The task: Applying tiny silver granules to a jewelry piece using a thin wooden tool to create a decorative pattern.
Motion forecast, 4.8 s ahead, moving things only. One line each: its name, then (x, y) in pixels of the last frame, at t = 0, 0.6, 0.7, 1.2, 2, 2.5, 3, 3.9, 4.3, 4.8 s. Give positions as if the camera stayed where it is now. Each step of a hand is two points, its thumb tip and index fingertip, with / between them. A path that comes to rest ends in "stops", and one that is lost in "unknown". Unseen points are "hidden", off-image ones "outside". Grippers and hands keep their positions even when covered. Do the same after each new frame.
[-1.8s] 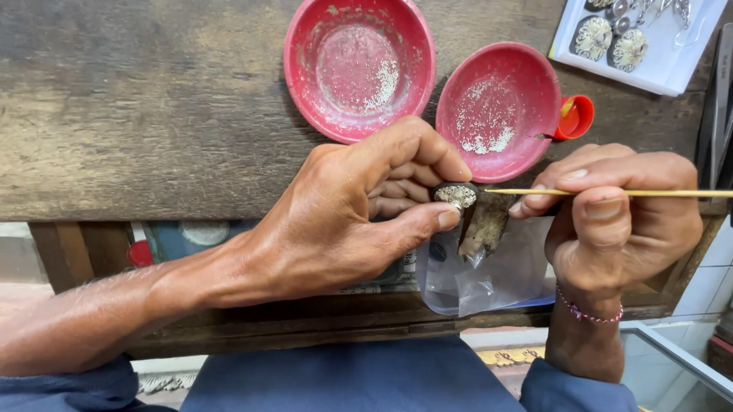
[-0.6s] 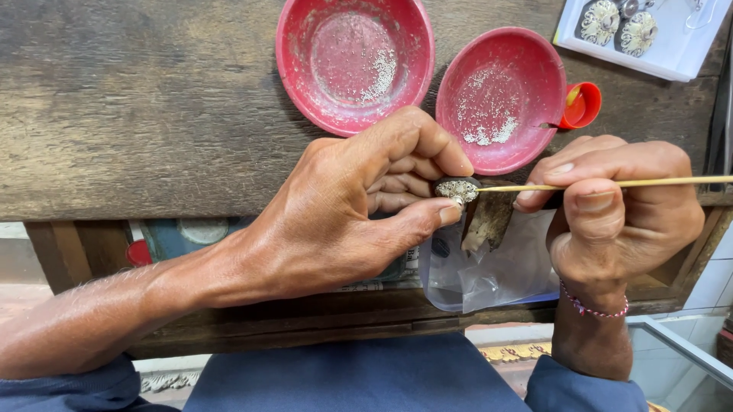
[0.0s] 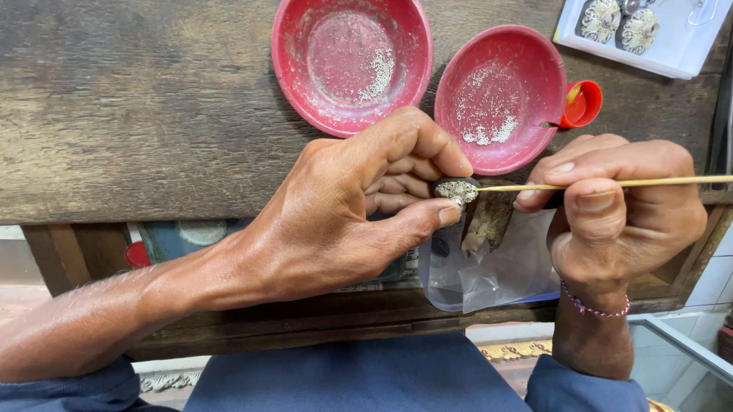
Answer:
thin wooden stick: (609, 183) (613, 184) (613, 184) (610, 185) (610, 187) (611, 203) (610, 204) (611, 205) (612, 204) (637, 200)
right hand: (591, 174)/(561, 171) (591, 178)/(560, 173) (588, 179)/(563, 172) (586, 177)/(560, 171) (589, 178)/(564, 170) (600, 194)/(559, 185) (585, 193)/(549, 183) (584, 193)/(549, 182) (591, 194)/(550, 181) (622, 191)/(593, 180)

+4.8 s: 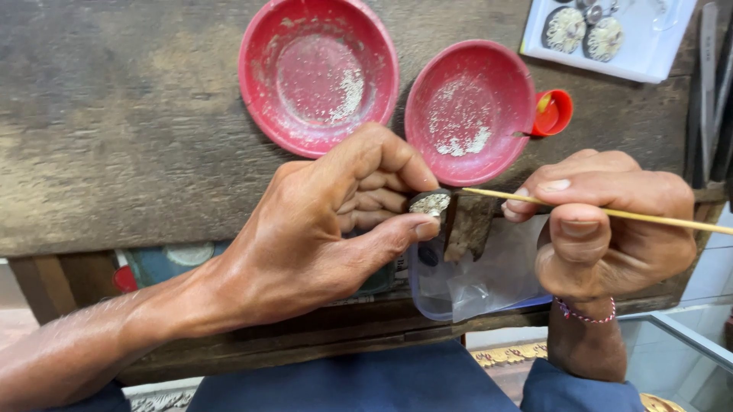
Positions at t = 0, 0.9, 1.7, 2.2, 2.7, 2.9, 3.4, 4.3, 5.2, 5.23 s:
silver filigree jewelry piece on a dark base: (429, 204) (425, 190) stops
thin wooden stick: (601, 211) (602, 165) (580, 194) (615, 188) (601, 180) (599, 181) (575, 199) (599, 182) (593, 184) (593, 184)
left hand: (431, 231)/(424, 190) (423, 214)/(423, 177) (421, 211)/(421, 174) (423, 216)/(423, 179) (422, 216)/(421, 178) (422, 214)/(422, 176) (422, 214)/(424, 173) (419, 216)/(420, 180) stops
right hand: (584, 204)/(561, 191) (584, 144)/(564, 150) (548, 180)/(544, 128) (583, 169)/(572, 141) (582, 163)/(567, 152) (580, 170)/(563, 158) (542, 172)/(534, 141) (573, 164)/(566, 146) (561, 167)/(549, 159) (561, 167)/(549, 159)

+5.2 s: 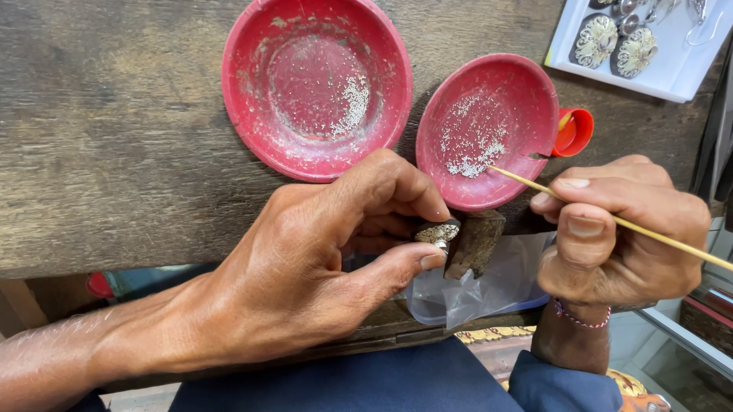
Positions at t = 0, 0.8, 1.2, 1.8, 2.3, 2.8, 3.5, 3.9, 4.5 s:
silver filigree jewelry piece on a dark base: (438, 232) (437, 232) (437, 232) (436, 237) (435, 248) stops
thin wooden stick: (614, 219) (613, 218) (610, 216) (619, 237) (604, 254) (605, 251) (604, 248) (602, 249) (598, 250)
left hand: (435, 259)/(435, 219) (433, 258)/(436, 220) (433, 257)/(435, 219) (432, 259)/(435, 222) (435, 273)/(432, 235) stops
right hand: (583, 199)/(567, 184) (584, 198)/(566, 183) (579, 197)/(562, 182) (622, 230)/(592, 217) (588, 248)/(569, 226) (577, 241)/(557, 219) (582, 238)/(564, 217) (578, 240)/(560, 219) (575, 239)/(556, 221)

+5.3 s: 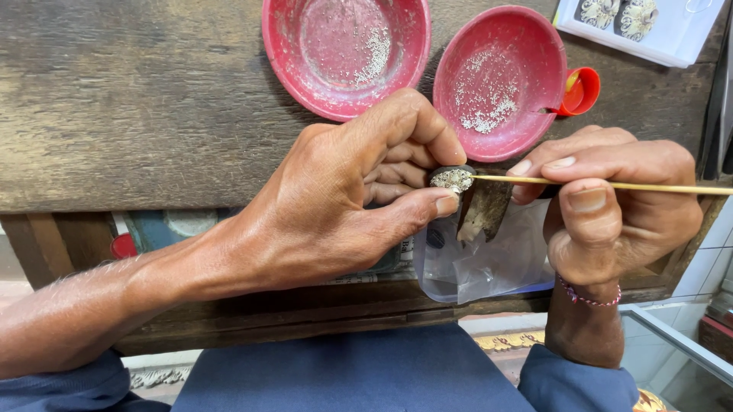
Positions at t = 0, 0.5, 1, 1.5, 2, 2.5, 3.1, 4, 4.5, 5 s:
thin wooden stick: (607, 184) (607, 187) (611, 185) (620, 185) (618, 175) (617, 185) (608, 205) (604, 209) stops
left hand: (451, 206)/(447, 164) (453, 207)/(448, 165) (452, 205)/(450, 164) (456, 212)/(475, 171) (458, 213)/(477, 173) (455, 207)/(468, 167) stops
right hand: (586, 174)/(565, 167) (581, 173)/(556, 167) (594, 175)/(578, 164) (591, 176)/(584, 163) (594, 164)/(575, 154) (613, 172)/(587, 173) (584, 188)/(553, 179) (585, 198)/(551, 184) (582, 195)/(550, 182) (588, 203)/(555, 186)

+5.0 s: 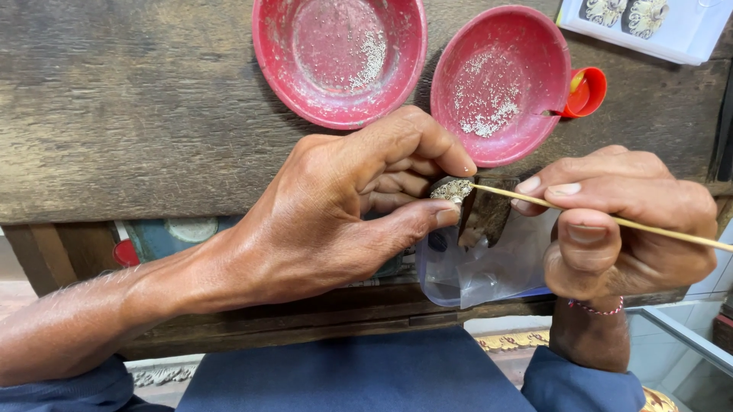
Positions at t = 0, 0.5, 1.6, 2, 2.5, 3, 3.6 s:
thin wooden stick: (606, 217) (605, 219) (607, 220) (605, 214) (612, 209) (611, 203) (620, 198)
right hand: (591, 210)/(558, 191) (584, 211)/(557, 191) (582, 214)/(555, 189) (585, 205)/(556, 188) (599, 196)/(574, 184) (591, 193)/(559, 184) (608, 185)/(568, 175)

